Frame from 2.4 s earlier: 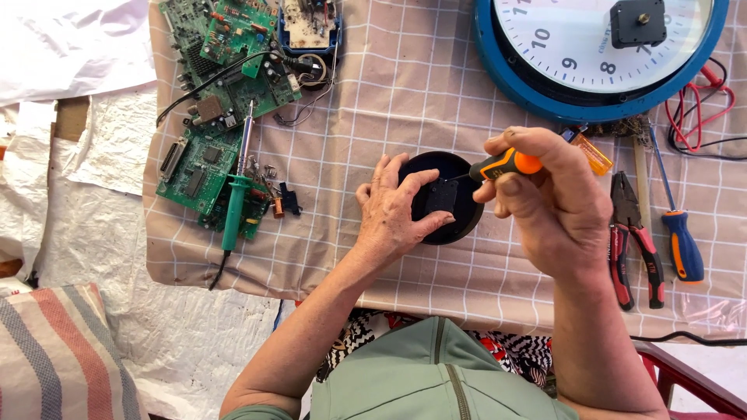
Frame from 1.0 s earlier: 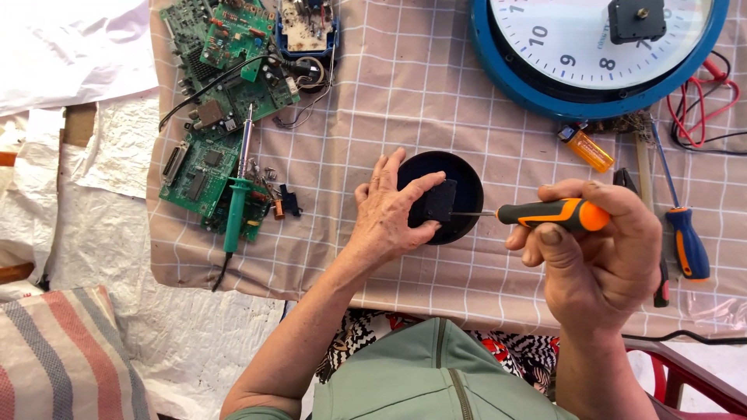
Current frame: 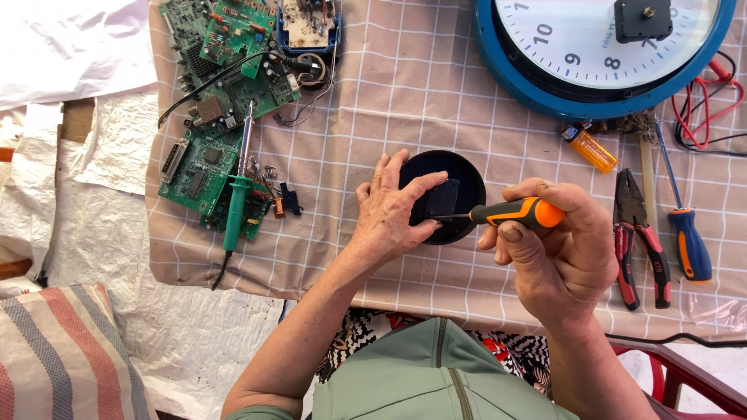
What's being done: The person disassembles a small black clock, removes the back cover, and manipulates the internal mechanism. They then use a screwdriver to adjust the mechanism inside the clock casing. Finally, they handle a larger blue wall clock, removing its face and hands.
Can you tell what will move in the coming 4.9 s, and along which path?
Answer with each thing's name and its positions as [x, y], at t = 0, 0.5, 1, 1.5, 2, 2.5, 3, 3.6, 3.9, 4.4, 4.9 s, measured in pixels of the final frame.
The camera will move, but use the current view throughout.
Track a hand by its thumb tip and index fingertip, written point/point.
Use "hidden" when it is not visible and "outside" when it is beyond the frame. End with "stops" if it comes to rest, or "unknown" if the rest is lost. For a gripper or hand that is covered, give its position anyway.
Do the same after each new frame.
orange and black screwdriver: [500, 213] [481, 217] [452, 229] [457, 221] [451, 222] [447, 232] [453, 232] [447, 239] [440, 242] [456, 241] [461, 243]
left hand: [434, 228]/[443, 178] [434, 227]/[442, 178] [433, 224]/[442, 177] [434, 227]/[442, 177] [432, 225]/[442, 177] [453, 242]/[439, 209] [457, 236]/[441, 226] [451, 258]/[450, 218] [444, 241]/[441, 228] [456, 242]/[446, 223] [454, 241]/[443, 230]
right hand: [513, 229]/[550, 201] [489, 241]/[509, 201] [443, 250]/[465, 216] [465, 238]/[463, 205] [468, 241]/[447, 208] [445, 254]/[446, 219] [462, 249]/[449, 219] [437, 262]/[453, 229] [455, 259]/[435, 227] [456, 261]/[446, 222] [461, 266]/[449, 225]

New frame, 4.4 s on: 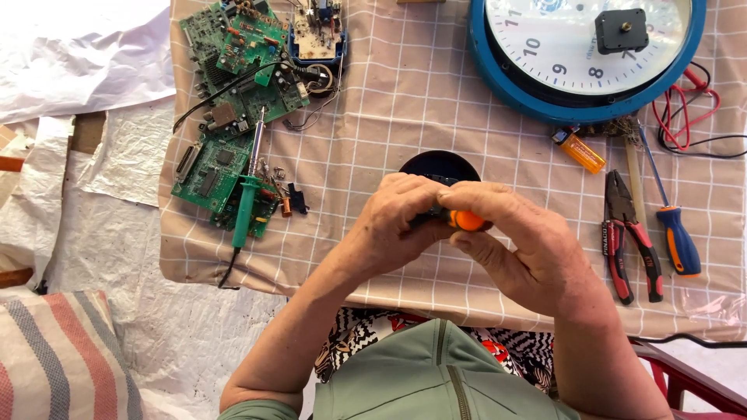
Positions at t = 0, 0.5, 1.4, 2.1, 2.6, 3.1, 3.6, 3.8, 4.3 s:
orange and black screwdriver: [458, 218] [463, 220] [460, 228] [467, 228] [477, 233] [478, 226] [487, 214] [491, 216] [574, 211]
small round black clock casing with mechanism: [440, 178] [439, 181] [441, 182] [440, 183] [438, 191] [418, 178] [419, 175] [420, 175] [434, 174]
left hand: [457, 227]/[448, 210] [456, 227]/[445, 217] [456, 228]/[453, 213] [455, 232]/[459, 213] [430, 253]/[434, 172] [428, 230]/[409, 159] [443, 224]/[411, 163] [441, 221]/[412, 164] [450, 222]/[414, 165]
right hand: [459, 237]/[449, 201] [463, 242]/[451, 204] [448, 253]/[451, 215] [449, 247]/[455, 217] [453, 243]/[457, 220] [451, 225]/[457, 207] [463, 219]/[473, 195] [469, 221]/[480, 199] [548, 214]/[560, 194]

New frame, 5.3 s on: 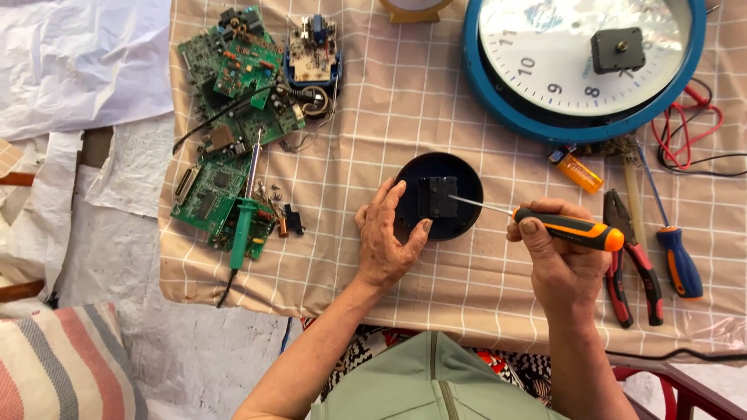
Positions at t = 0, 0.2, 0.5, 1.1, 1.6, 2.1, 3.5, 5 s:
orange and black screwdriver: [546, 223] [566, 231] [567, 228] [530, 209] [522, 199] [519, 200] [530, 185] [503, 138]
left hand: [426, 225]/[404, 186] [427, 225]/[404, 186] [426, 224]/[409, 190] [429, 222]/[420, 198] [430, 223]/[420, 200] [450, 239]/[437, 202] stops
right hand: [526, 221]/[533, 209] [546, 229]/[559, 214] [549, 225]/[564, 211] [505, 205]/[527, 193] [499, 193]/[517, 182] [494, 195]/[513, 184] [513, 181]/[524, 173] [471, 143]/[568, 95]

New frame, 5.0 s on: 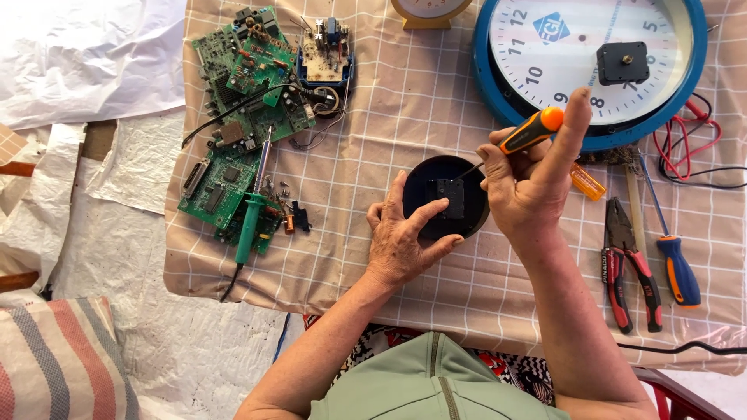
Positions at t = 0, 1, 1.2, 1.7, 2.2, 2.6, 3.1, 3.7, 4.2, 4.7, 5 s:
orange and black screwdriver: [516, 140] [495, 149] [499, 145] [496, 147] [495, 148] [497, 153] [499, 152] [496, 158] [494, 163] [497, 165] [496, 155]
left hand: [460, 240]/[444, 201] [457, 238]/[444, 203] [457, 240]/[444, 203] [457, 239]/[443, 204] [456, 239]/[443, 204] [456, 239]/[443, 204] [455, 209]/[433, 153] [453, 210]/[435, 162] [454, 210]/[435, 166] stops
right hand: [483, 144]/[581, 100] [526, 143]/[514, 108] [519, 134]/[523, 116] [528, 142]/[520, 108] [512, 148]/[514, 114] [495, 142]/[530, 127] [494, 143]/[509, 115] [515, 146]/[511, 115] [478, 164]/[494, 127] [484, 157]/[516, 123] [486, 151]/[520, 107]

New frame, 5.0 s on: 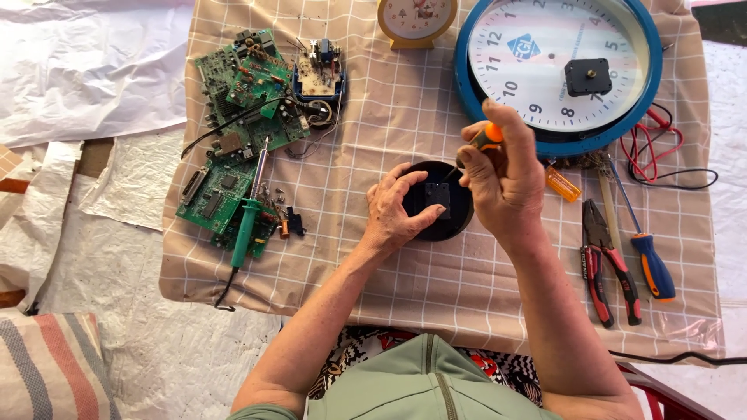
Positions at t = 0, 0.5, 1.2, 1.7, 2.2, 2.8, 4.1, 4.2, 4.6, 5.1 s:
orange and black screwdriver: [474, 147] [492, 155] [512, 180] [521, 180] [542, 183] [520, 209] stops
small round black clock casing with mechanism: [437, 199] [436, 199] [436, 200] [436, 199] [435, 199] [434, 200] [417, 151] [411, 130] [404, 111] [404, 111]
left hand: [442, 210]/[424, 174] [441, 210]/[424, 175] [438, 210]/[425, 178] [438, 210]/[426, 182] [396, 188]/[391, 160] [390, 186]/[390, 161] [383, 185]/[364, 157] [382, 186]/[362, 158] [389, 186]/[377, 160] [416, 185]/[407, 164]
right hand: [466, 147]/[494, 106] [491, 146]/[523, 118] [528, 175]/[560, 164] [545, 181]/[576, 171] [575, 183]/[583, 184] [480, 221]/[494, 185] [448, 158]/[452, 144] [444, 140]/[449, 128] [438, 126]/[447, 114] [603, 146]/[614, 142]

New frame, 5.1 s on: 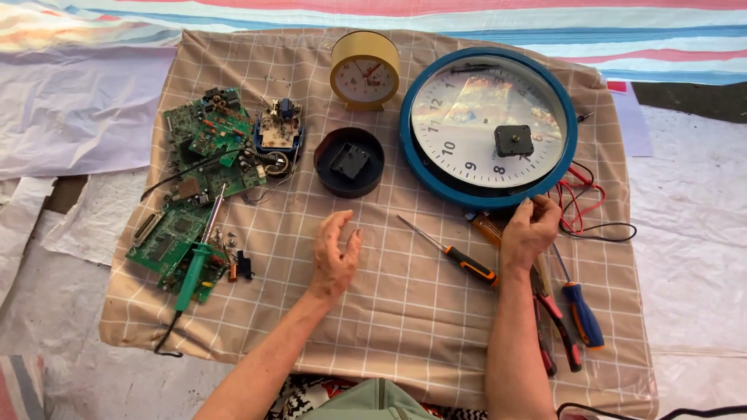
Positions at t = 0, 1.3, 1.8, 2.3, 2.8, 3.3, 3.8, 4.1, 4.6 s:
blue wall clock rim ring: [488, 128] [492, 123] [516, 116] [317, 82] [240, 162] [241, 162] stops
left hand: [359, 232]/[350, 213] [440, 154]/[424, 158] [455, 146]/[444, 143] [241, 193]/[241, 181] [201, 228]/[203, 228] [224, 245]/[224, 248] [428, 177]/[421, 184] [440, 152]/[430, 163] [463, 146]/[427, 162]
right hand: [531, 200]/[540, 197] [542, 194]/[554, 194] [567, 213]/[560, 206] [560, 206]/[551, 209] [549, 198]/[541, 201] [545, 200]/[536, 204] stops

